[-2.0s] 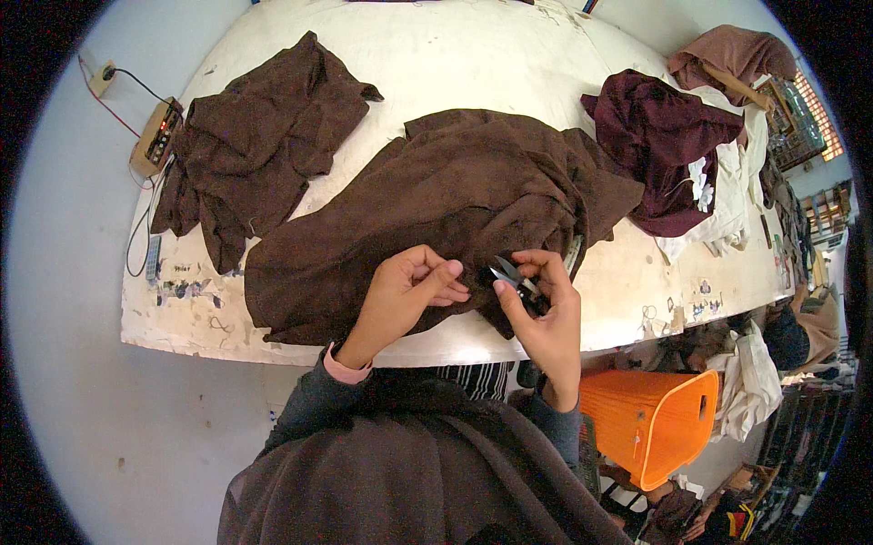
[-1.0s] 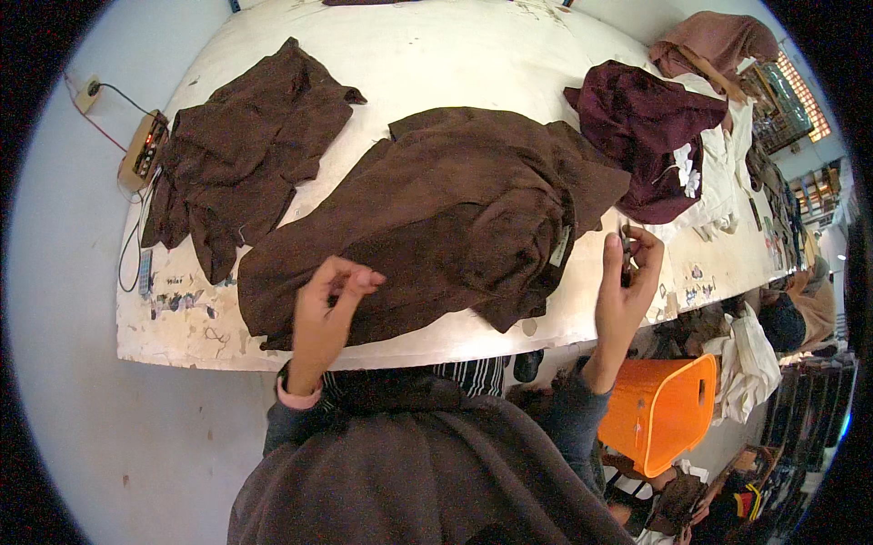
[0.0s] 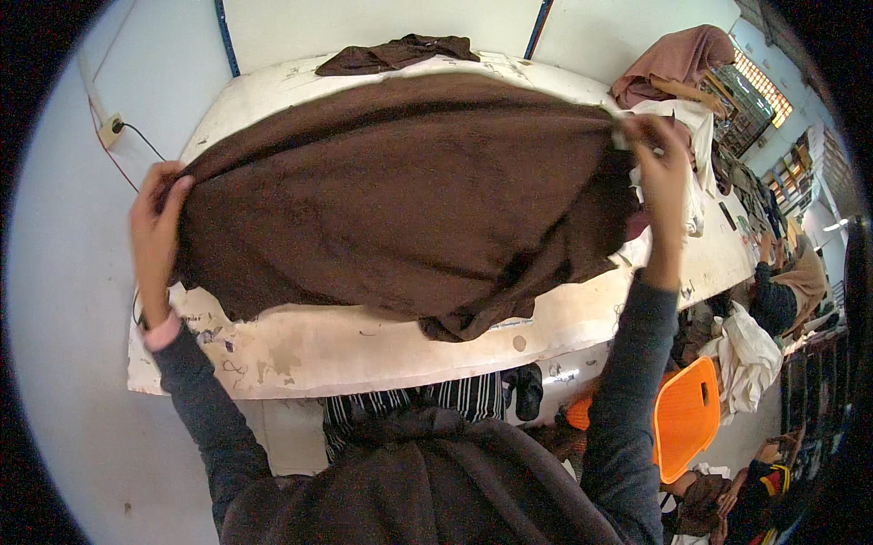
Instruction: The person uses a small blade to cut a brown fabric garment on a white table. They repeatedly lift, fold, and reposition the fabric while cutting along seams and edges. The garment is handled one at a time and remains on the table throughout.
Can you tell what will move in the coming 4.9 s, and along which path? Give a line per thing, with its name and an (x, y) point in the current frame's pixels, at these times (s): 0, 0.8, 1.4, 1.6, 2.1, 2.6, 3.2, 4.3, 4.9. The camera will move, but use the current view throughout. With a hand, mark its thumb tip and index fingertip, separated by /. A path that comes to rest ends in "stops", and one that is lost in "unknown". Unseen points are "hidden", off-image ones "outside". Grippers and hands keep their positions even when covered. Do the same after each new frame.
brown fabric garment: (409, 204) (401, 240) (398, 243) (397, 241) (394, 245) (367, 208) (440, 232) (434, 278) (433, 272)
small black thread snips: (564, 248) (557, 212) (566, 198) (517, 173) hidden hidden hidden hidden hidden
left hand: (190, 178)/(187, 170) (295, 284)/(277, 283) (306, 287)/(308, 283) (286, 289)/(289, 278) (249, 292)/(259, 274) (163, 190)/(176, 179) (329, 301)/(321, 304) (250, 381)/(238, 368) (325, 310)/(328, 289)
right hand: (632, 128)/(632, 120) (559, 194)/(553, 200) (550, 191)/(558, 189) (505, 175)/(515, 176) (540, 152)/(539, 162) (559, 90)/(550, 86) (614, 185)/(614, 179) (687, 248)/(684, 234) (548, 293)/(557, 269)

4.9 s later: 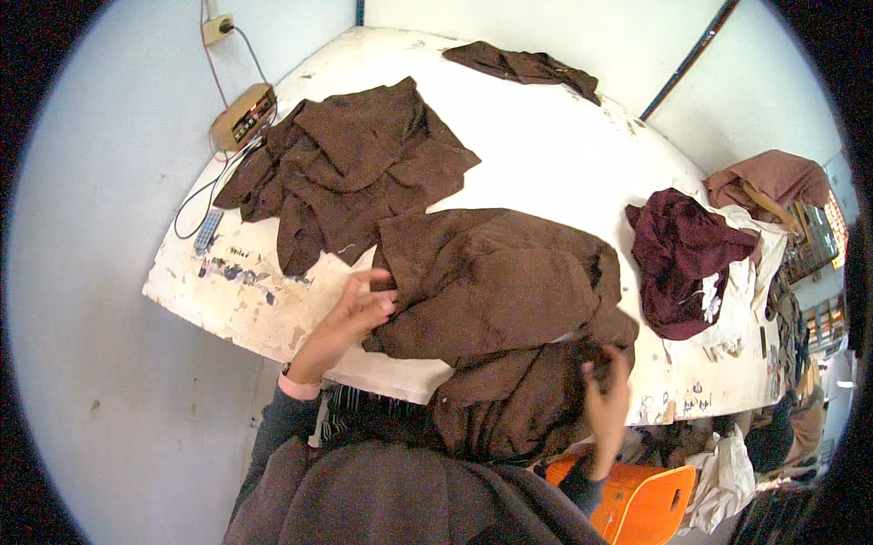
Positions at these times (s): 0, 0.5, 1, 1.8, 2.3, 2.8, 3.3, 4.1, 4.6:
brown fabric garment: (505, 307) (515, 283) (510, 266) stops
small black thread snips: hidden (599, 299) (471, 328) (450, 337) (474, 334) (499, 347) (467, 340) (474, 338) (485, 330)
left hand: (384, 303)/(392, 281) (406, 282)/(400, 244) (411, 314)/(412, 263) (424, 341)/(439, 285) (439, 344)/(439, 268) (436, 335)/(420, 255) (435, 339)/(418, 257) (434, 338)/(409, 259) (431, 337)/(403, 259)
right hand: (594, 362)/(610, 343) (588, 296)/(603, 286) (451, 330)/(468, 320) (435, 334)/(452, 331) (444, 330)/(448, 324) (478, 348)/(495, 329) (454, 337)/(466, 328) (458, 334)/(472, 324) (466, 325)/(478, 317)

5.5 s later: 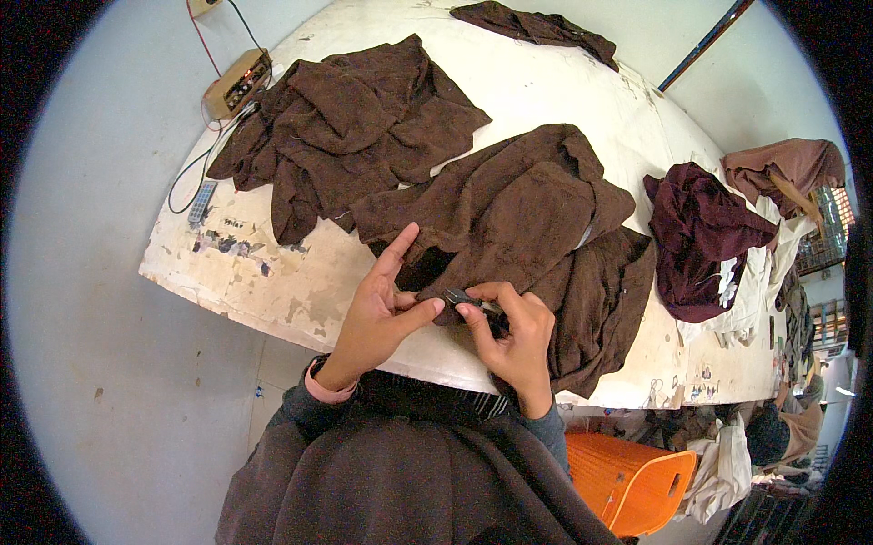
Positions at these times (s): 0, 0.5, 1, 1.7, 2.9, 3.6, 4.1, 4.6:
small black thread snips: (480, 311) (483, 308) (473, 309) (474, 310) (488, 308) (514, 299) (518, 299) (483, 317)
left hand: (437, 306)/(414, 227) (440, 305)/(417, 227) (439, 305)/(416, 226) (438, 306)/(416, 228) (440, 309)/(418, 229) (431, 309)/(414, 226) (429, 309)/(414, 228) (444, 317)/(433, 255)
right hand: (464, 307)/(476, 298) (466, 302)/(477, 296) (457, 311)/(470, 299) (457, 309)/(471, 300) (464, 303)/(476, 294) (476, 294)/(480, 282) (482, 291)/(499, 281) (463, 308)/(462, 289)

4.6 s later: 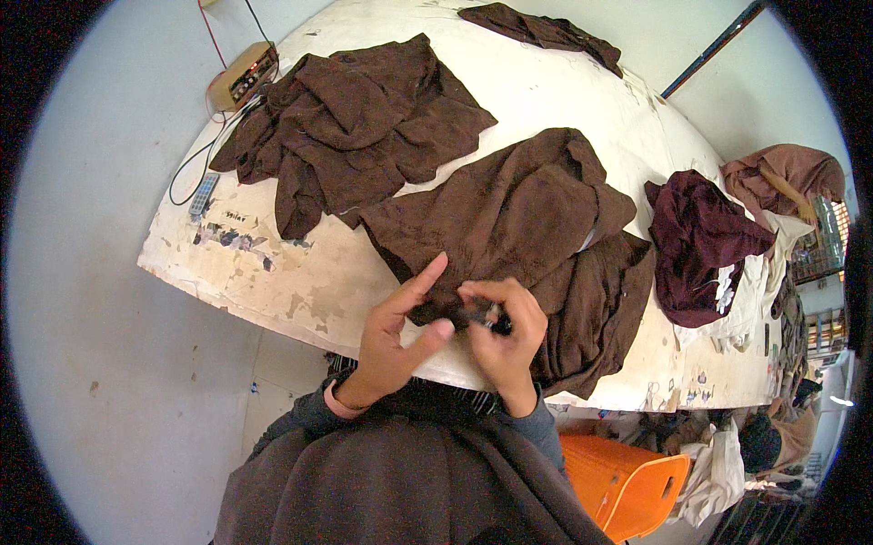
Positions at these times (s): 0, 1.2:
small black thread snips: (488, 316) (468, 313)
left hand: (449, 316)/(440, 254) (413, 296)/(432, 256)
right hand: (468, 307)/(469, 288) (451, 315)/(467, 301)

